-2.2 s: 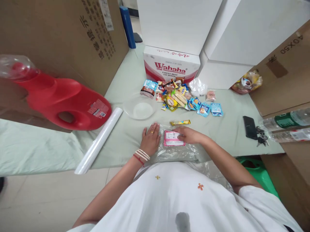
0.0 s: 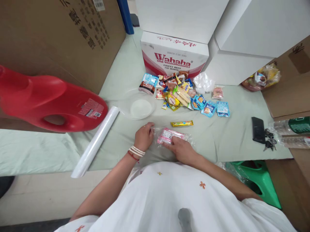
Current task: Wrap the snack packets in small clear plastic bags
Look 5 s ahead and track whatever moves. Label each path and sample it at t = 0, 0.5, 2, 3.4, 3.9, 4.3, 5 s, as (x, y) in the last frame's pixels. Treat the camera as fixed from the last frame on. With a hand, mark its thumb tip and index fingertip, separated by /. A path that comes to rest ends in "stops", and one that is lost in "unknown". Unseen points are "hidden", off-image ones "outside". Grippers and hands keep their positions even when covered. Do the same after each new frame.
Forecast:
pink wafer packet: (171, 137) (170, 136) (172, 135) hidden (140, 106) (143, 108) (147, 113)
clear plastic wrap for the pink packet: (171, 137) (169, 135) (172, 136) hidden (140, 106) (143, 108) (147, 113)
clear plastic bowl: (139, 105) (139, 105) (139, 105) (139, 105) (139, 105) (143, 110) (150, 119)
blue biscuit packet: (209, 109) (209, 109) (209, 109) (209, 109) (209, 109) (209, 107) (144, 120)
left hand: (153, 129)/(154, 127) (157, 132)/(155, 136) (164, 150)/(167, 132) (140, 138)/(139, 134) (118, 127)/(117, 129) unknown
right hand: (173, 149)/(162, 144) (169, 145)/(162, 142) (165, 148)/(167, 133) unknown

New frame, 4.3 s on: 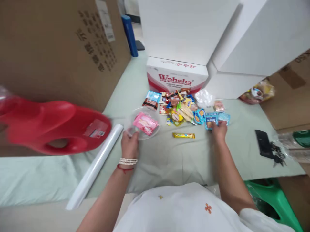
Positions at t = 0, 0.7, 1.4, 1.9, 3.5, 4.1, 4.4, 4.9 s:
pink wafer packet: (146, 125) (151, 130) (157, 130) (149, 131) hidden hidden hidden hidden
clear plastic wrap for the pink packet: (146, 125) (151, 130) (157, 130) hidden hidden hidden hidden hidden
clear plastic bowl: (145, 129) (154, 137) (154, 136) (154, 138) hidden (170, 136) (195, 140) (232, 109)
blue biscuit packet: (211, 121) (148, 138) (154, 140) (155, 141) hidden (164, 142) (189, 146) hidden
light blue snack packet: (224, 119) (224, 119) (222, 117) (159, 125) hidden (176, 127) (200, 129) (233, 106)
small pinkish-brown snack packet: (219, 105) (219, 105) (219, 105) (219, 105) (146, 140) (170, 134) (196, 140) (234, 105)
right hand: (213, 123)/(217, 123) (151, 138)/(149, 137) (222, 117)/(225, 117) (166, 123)/(158, 119) (147, 137)/(145, 134) (182, 153)/(173, 150) (210, 159)/(203, 155) (236, 116)/(234, 118)

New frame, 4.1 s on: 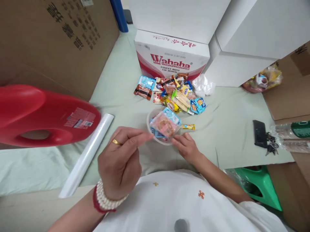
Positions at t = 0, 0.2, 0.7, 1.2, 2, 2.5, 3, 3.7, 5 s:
clear plastic bowl: (163, 127) (190, 132) (233, 98) (230, 93) stops
blue biscuit packet: (158, 133) (184, 138) hidden hidden hidden hidden hidden hidden hidden
light blue snack packet: (170, 118) (196, 121) (234, 94) (237, 91) stops
small pinkish-brown snack packet: (164, 125) (192, 131) (236, 93) (231, 90) stops
thin clear plastic bag: (201, 86) (201, 86) (201, 86) (201, 84) (191, 129) (186, 133) (173, 135) (169, 141) (159, 135)
right hand: (176, 145)/(167, 141) (205, 150)/(198, 146) (236, 106)/(234, 108) (204, 85)/(206, 83) (192, 135)/(192, 133) (189, 131)/(188, 132) (198, 136)/(195, 135) (176, 127)/(174, 124) (172, 137)/(170, 137)

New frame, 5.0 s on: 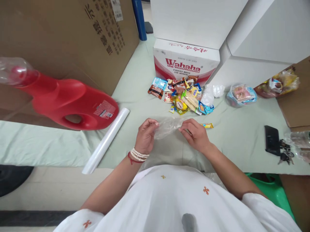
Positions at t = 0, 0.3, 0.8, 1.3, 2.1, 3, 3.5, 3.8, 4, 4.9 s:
thin clear plastic bag: (168, 128) (167, 132) (172, 145) (179, 144) (180, 141) (181, 142) (181, 142) (181, 142) (181, 142) (179, 133)
green-edged cracker packet: (190, 101) (190, 101) (190, 101) (190, 101) (190, 101) (189, 100) (192, 96) (181, 127) (175, 136) (179, 138)
left hand: (159, 124)/(157, 125) (163, 127)/(159, 128) (143, 150)/(144, 140) (168, 135)/(165, 139) (162, 133)/(163, 122) (165, 138)/(170, 129) (164, 138)/(167, 128) (163, 138)/(164, 127) (162, 140)/(162, 128) (159, 128)/(158, 128)
right hand: (180, 130)/(178, 130) (172, 129)/(168, 130) (201, 151)/(195, 145) (194, 131)/(193, 134) (204, 133)/(203, 136) (188, 104)/(192, 99) (192, 105)/(195, 96) (184, 133)/(182, 123) (180, 142)/(176, 132) (203, 133)/(200, 134)

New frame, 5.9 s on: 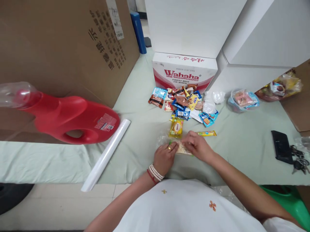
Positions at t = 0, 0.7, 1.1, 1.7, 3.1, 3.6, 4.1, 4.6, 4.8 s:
thin clear plastic bag: (178, 146) (180, 146) (178, 148) (176, 150) (178, 146) (177, 139) (198, 138) (237, 105) (250, 94)
green-edged cracker packet: (181, 147) (181, 147) (178, 149) (178, 149) (178, 145) (177, 139) (198, 137) (237, 105) (250, 94)
left hand: (174, 150)/(179, 146) (166, 144)/(162, 138) (162, 149)/(162, 145) (162, 149)/(160, 150) (167, 151)/(171, 148) (166, 144)/(164, 137) (187, 149)/(185, 140) (168, 152)/(166, 149) (166, 152)/(164, 149)
right hand: (184, 141)/(180, 141) (185, 161)/(170, 156) (182, 164)/(172, 154) (182, 163)/(179, 165) (173, 155)/(173, 146) (180, 145)/(177, 143) (207, 136)/(205, 130) unknown

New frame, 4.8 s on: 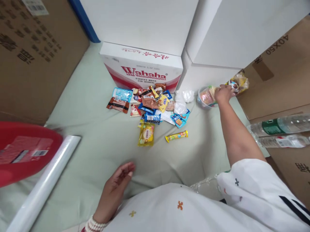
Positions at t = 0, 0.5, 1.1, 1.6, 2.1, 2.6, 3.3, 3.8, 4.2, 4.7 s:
thin clear plastic bag: (180, 103) (179, 105) (159, 150) (158, 158) (150, 154) (153, 163) (154, 165) (145, 173) (156, 170) (159, 172)
left hand: (133, 170)/(133, 164) (126, 170)/(128, 167) (149, 156)/(146, 156) (151, 159)/(149, 158) (139, 163)/(143, 162) (147, 165)/(148, 162) (137, 159)/(138, 163) (109, 168)/(107, 172) (136, 175)/(142, 162) (136, 167)/(137, 153)
right hand: (222, 83)/(220, 86) (182, 112)/(181, 112) (174, 145)/(172, 143) (162, 146)/(161, 145) (176, 150)/(172, 151) (158, 156)/(161, 155) (170, 152)/(169, 152) (167, 144)/(170, 146) (170, 150)/(171, 152) (164, 139)/(160, 137)

